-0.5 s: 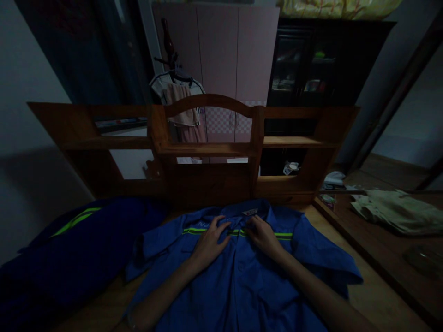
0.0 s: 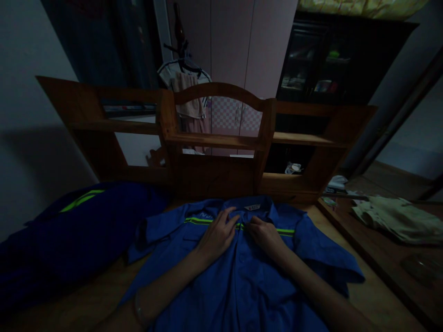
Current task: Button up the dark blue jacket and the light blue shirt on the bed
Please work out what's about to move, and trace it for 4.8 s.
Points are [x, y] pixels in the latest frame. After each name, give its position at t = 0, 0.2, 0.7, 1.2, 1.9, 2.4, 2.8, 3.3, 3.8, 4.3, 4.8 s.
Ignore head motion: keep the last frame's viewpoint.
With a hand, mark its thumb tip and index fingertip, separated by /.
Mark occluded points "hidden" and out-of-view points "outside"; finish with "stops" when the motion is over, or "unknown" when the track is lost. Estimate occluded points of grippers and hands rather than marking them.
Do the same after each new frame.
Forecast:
light blue short-sleeved shirt: [239, 269] [242, 268] [242, 272] [241, 280] stops
left hand: [235, 228]/[243, 217] [244, 228]/[250, 224] [244, 225]/[246, 224] [245, 230]/[246, 229] [251, 237]/[248, 236] [246, 232]/[249, 229] [245, 230]/[247, 229] [243, 227]/[247, 227] stops
right hand: [251, 228]/[247, 231] [252, 229]/[249, 234] [253, 230]/[249, 235] [256, 230]/[251, 221] [254, 230]/[251, 224] stops

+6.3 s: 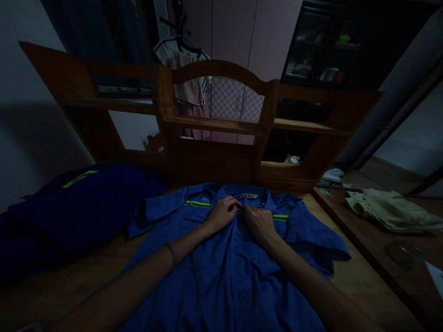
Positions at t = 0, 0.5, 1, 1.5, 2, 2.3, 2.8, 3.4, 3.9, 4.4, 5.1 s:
light blue short-sleeved shirt: [237, 260] [237, 259] [236, 262] [238, 258] [239, 254] [239, 257] [238, 263] [237, 266] [237, 268] stops
left hand: [236, 206]/[243, 208] [242, 207]/[245, 207] [254, 219]/[251, 219] [245, 235]/[242, 236] [242, 246]/[238, 236] [243, 237]/[237, 235] [243, 244]/[240, 239] [242, 240]/[242, 236] [244, 239]/[242, 235] [241, 235]/[242, 231] [243, 235]/[244, 233]
right hand: [248, 212]/[247, 213] [250, 210]/[250, 211] [267, 200]/[270, 201] [261, 210]/[258, 202] [247, 229]/[240, 221] [241, 232]/[242, 226] [247, 241]/[245, 233] [248, 238]/[249, 238] [248, 242]/[249, 237] [246, 239]/[251, 236] [246, 239]/[244, 232]

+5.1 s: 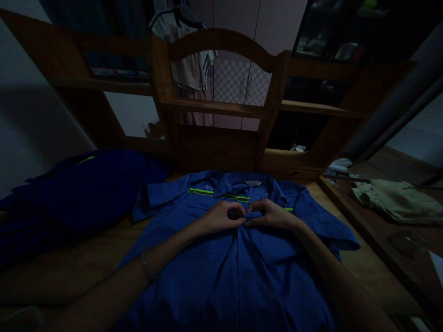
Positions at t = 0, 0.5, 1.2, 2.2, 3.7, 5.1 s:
right hand: [248, 225]/[247, 218] [250, 224]/[256, 224] [252, 229]/[251, 222] [251, 228]/[250, 222] [252, 219]/[250, 219] [250, 216]/[249, 215]

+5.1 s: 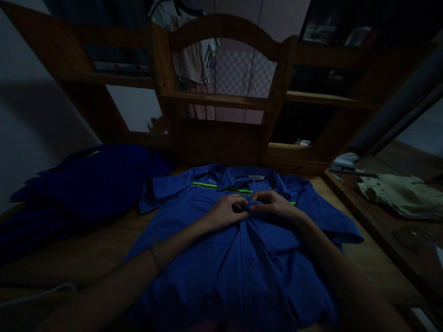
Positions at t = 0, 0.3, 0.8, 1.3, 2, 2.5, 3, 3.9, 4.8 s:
light blue short-sleeved shirt: [242, 248] [242, 248] [242, 248] [243, 248] [237, 238] [237, 232] [238, 228] [240, 234] [240, 235]
left hand: [251, 214]/[249, 211] [250, 213]/[250, 212] [249, 208]/[254, 208] [247, 220]/[245, 194] [213, 175]/[218, 175] [251, 195]/[245, 192] [244, 206]/[246, 194] [248, 206]/[250, 204] [244, 203]/[247, 199]
right hand: [253, 209]/[252, 207] [253, 210]/[253, 208] [254, 206]/[256, 201] [269, 181]/[275, 180] [283, 165]/[276, 153] [258, 221]/[250, 203] [255, 201]/[242, 191] [253, 206]/[250, 202] [250, 200]/[249, 197]

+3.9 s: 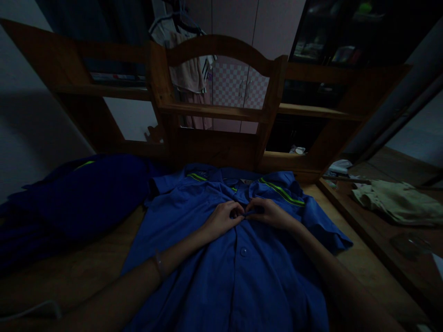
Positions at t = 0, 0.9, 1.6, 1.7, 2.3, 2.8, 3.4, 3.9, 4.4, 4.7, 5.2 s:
left hand: [244, 218]/[246, 215] [240, 214]/[243, 209] [240, 216]/[246, 209] [240, 215]/[246, 209] [251, 220]/[251, 210] [253, 231]/[260, 222] [241, 216]/[246, 218] [244, 224]/[246, 223] [244, 226]/[245, 227] [243, 222]/[244, 224] [248, 235]/[250, 234]
right hand: [249, 218]/[246, 213] [246, 211]/[245, 207] [248, 217]/[244, 211] [248, 216]/[244, 210] [271, 194]/[269, 192] [267, 201]/[263, 186] [245, 219]/[244, 209] [249, 224]/[246, 219] [250, 227]/[249, 222] [248, 221]/[247, 214] [257, 239]/[251, 232]

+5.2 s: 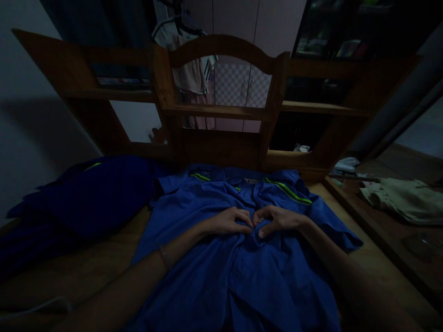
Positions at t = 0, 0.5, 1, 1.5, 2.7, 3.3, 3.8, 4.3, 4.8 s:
light blue short-sleeved shirt: [240, 249] [241, 240] [239, 236] [232, 242] [233, 233] [238, 202] [244, 211] [247, 221] [246, 229]
left hand: [253, 234]/[255, 232] [253, 226]/[253, 227] [249, 224]/[251, 222] [246, 226]/[249, 221] [248, 228]/[252, 221] [247, 221]/[254, 206] [250, 219]/[256, 207] [249, 215]/[255, 219] [230, 212]/[246, 203]
right hand: [262, 238]/[256, 230] [257, 225]/[253, 218] [256, 221]/[254, 217] [254, 220]/[255, 214] [255, 232]/[245, 225] [261, 216]/[249, 210] [257, 223]/[254, 215] [271, 195]/[270, 195] [273, 195]/[270, 179]

